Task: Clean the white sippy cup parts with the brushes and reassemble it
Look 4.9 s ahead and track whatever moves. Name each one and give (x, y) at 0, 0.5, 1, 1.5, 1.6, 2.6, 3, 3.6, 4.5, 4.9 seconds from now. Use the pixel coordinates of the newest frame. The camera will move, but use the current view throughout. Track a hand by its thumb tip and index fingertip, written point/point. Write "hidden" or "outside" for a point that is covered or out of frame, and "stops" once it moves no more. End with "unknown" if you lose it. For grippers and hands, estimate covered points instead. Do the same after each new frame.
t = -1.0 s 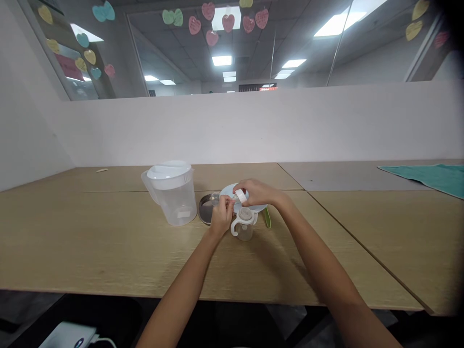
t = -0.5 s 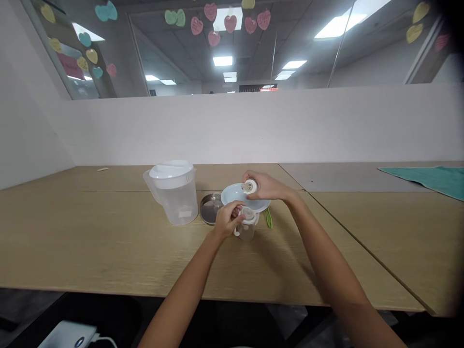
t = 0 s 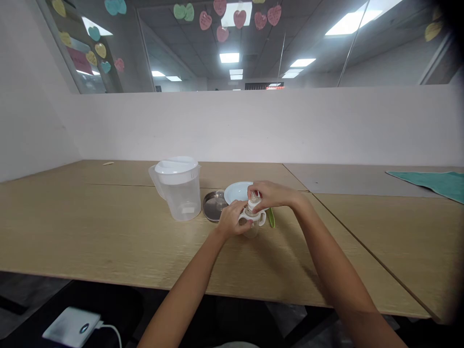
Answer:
white screw collar ring: (254, 202) (251, 209) (253, 212) (253, 209) stops
left hand: (254, 221)/(252, 207) (252, 220)/(251, 200) (257, 224)/(251, 198) (256, 223)/(252, 202) (256, 222)/(252, 201) (254, 223)/(249, 197) (252, 223)/(249, 195) (253, 223)/(252, 202) (223, 204)/(221, 192) (221, 203)/(218, 193)
right hand: (255, 212)/(252, 201) (260, 210)/(248, 207) (244, 202)/(251, 204) (245, 201)/(259, 205) (245, 203)/(258, 203) (251, 215)/(255, 211) (250, 213)/(251, 205) (251, 214)/(254, 208) (250, 213)/(250, 204) (249, 213)/(250, 202)

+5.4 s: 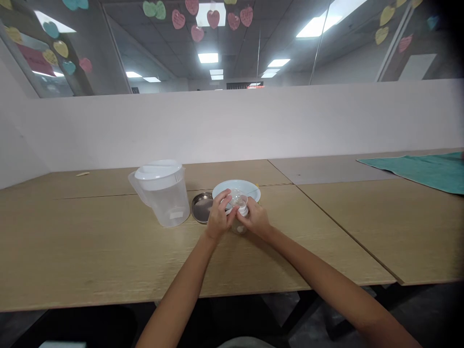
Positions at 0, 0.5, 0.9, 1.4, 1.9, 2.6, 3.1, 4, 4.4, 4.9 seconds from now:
clear dome cap: (233, 200) (240, 200) (241, 202) (241, 203) (240, 203) (240, 202) (239, 203) (244, 202) (254, 196) (253, 196)
left hand: (236, 208)/(230, 197) (237, 207)/(239, 196) (240, 209)/(243, 197) (244, 215)/(243, 198) (244, 214)/(242, 197) (245, 212)/(242, 197) (240, 214)/(230, 192) (245, 218)/(242, 208) (249, 218)/(244, 203) (251, 218)/(244, 203)
right hand: (237, 210)/(238, 199) (237, 210)/(242, 190) (238, 214)/(241, 194) (237, 214)/(241, 194) (237, 213)/(241, 194) (236, 208)/(241, 194) (236, 207)/(240, 194) (237, 205)/(243, 191) (247, 203)/(256, 186) (256, 199)/(254, 182)

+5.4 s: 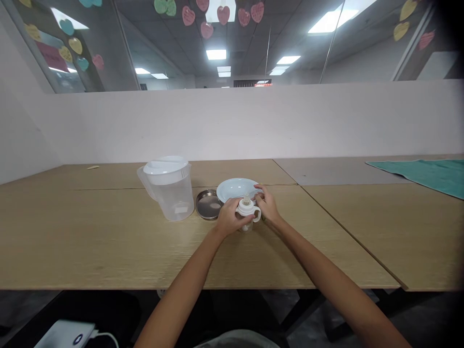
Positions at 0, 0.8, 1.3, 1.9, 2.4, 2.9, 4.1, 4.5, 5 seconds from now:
white screw collar ring: (246, 204) (246, 204) (245, 204) (244, 202) (243, 202) (242, 194) (281, 171) (272, 175) (256, 184)
translucent silicone nipple: (246, 199) (247, 200) (245, 197) (244, 197) (242, 198) (242, 193) (285, 170) (275, 174) (257, 184)
thin straw with white weight: hidden hidden hidden hidden hidden hidden (269, 184) (262, 186) (249, 195)
clear dome cap: (251, 195) (233, 194) stops
right hand: (256, 195)/(254, 187) (239, 208)/(242, 203) (251, 207)/(247, 182) (244, 207)/(249, 181) (261, 190)/(252, 190) (245, 201)/(244, 187) (282, 176)/(287, 170) (273, 178)/(279, 177) (255, 189)/(259, 180)

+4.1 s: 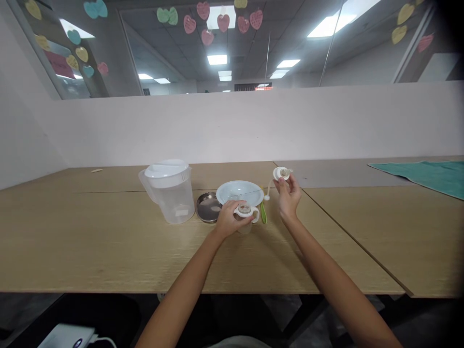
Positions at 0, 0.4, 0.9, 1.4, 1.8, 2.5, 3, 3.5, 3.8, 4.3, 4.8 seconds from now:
white screw collar ring: (281, 174) (272, 177) (256, 187) (251, 196) (257, 187) (255, 193) (250, 188) (247, 185) (252, 182) (259, 203) (259, 200)
translucent silicone nipple: (285, 172) (276, 176) (257, 187) (255, 194) (261, 180) (258, 190) (251, 184) (245, 179) (250, 174) (260, 205) (260, 202)
thin straw with white weight: (270, 187) (262, 188) (250, 197) (250, 197) (250, 197) hidden hidden hidden hidden hidden hidden
left hand: (253, 218)/(248, 204) (253, 217)/(249, 204) (254, 218)/(249, 204) (253, 218)/(249, 204) (253, 217)/(249, 204) (254, 217)/(249, 204) (253, 218)/(249, 206) (254, 219)/(249, 205) (255, 221)/(248, 204) (255, 219)/(248, 204) (255, 219)/(242, 194)
right hand: (283, 179)/(287, 173) (273, 181)/(279, 179) (256, 191)/(259, 183) (250, 195)/(255, 193) (261, 188)/(262, 185) (258, 191)/(254, 186) (250, 183)/(248, 186) (248, 175)/(247, 183) (255, 172)/(253, 181) (263, 182)/(259, 190) (264, 182)/(253, 188)

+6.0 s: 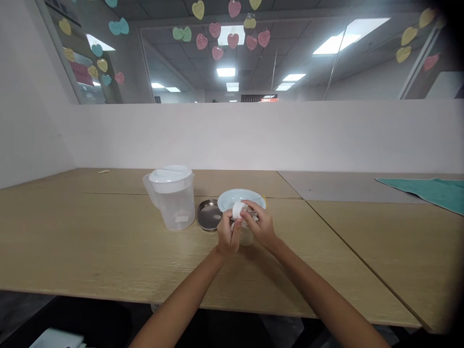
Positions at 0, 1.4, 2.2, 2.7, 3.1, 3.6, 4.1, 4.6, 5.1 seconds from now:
clear pitcher with white lid: (173, 198) (173, 198) (173, 198) (173, 198) (172, 197) (176, 196) (196, 197) (196, 191) (213, 198)
left hand: (239, 220)/(239, 214) (238, 218)/(240, 214) (230, 211)/(233, 212) (218, 205)/(214, 196) (192, 201)/(151, 205) (193, 201)/(158, 202) (207, 208)/(190, 194) (207, 205)/(175, 194) (215, 215)/(194, 196)
right hand: (243, 213)/(241, 204) (252, 198)/(244, 212) (257, 208)/(256, 204) (257, 206)/(253, 206) (263, 199)/(257, 200) (242, 226)/(239, 219) (243, 226)/(239, 217) (242, 226)/(238, 217) (241, 224)/(242, 211)

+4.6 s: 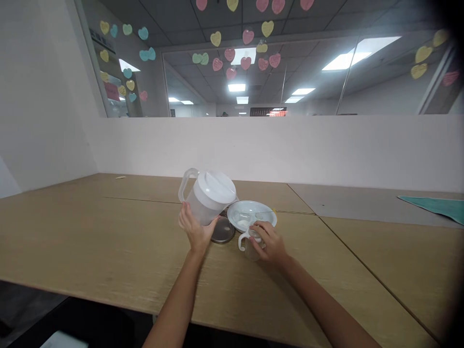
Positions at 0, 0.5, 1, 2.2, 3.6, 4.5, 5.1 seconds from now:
clear pitcher with white lid: (208, 200) (225, 207) (217, 204) (189, 205) stops
green-handled yellow sponge brush: (279, 239) (279, 239) (279, 239) (279, 239) (279, 239) (287, 224) (279, 205)
left hand: (218, 215)/(188, 202) (226, 225)/(206, 204) (223, 220)/(198, 203) (203, 213)/(171, 211) (243, 209)/(247, 205) (258, 216)/(255, 220) (244, 215)/(244, 212)
right hand: (253, 239)/(249, 229) (252, 236)/(253, 223) (255, 233)/(252, 228) (254, 233)/(250, 228) (278, 226)/(279, 231) (283, 227)/(283, 230) (280, 216)/(276, 211)

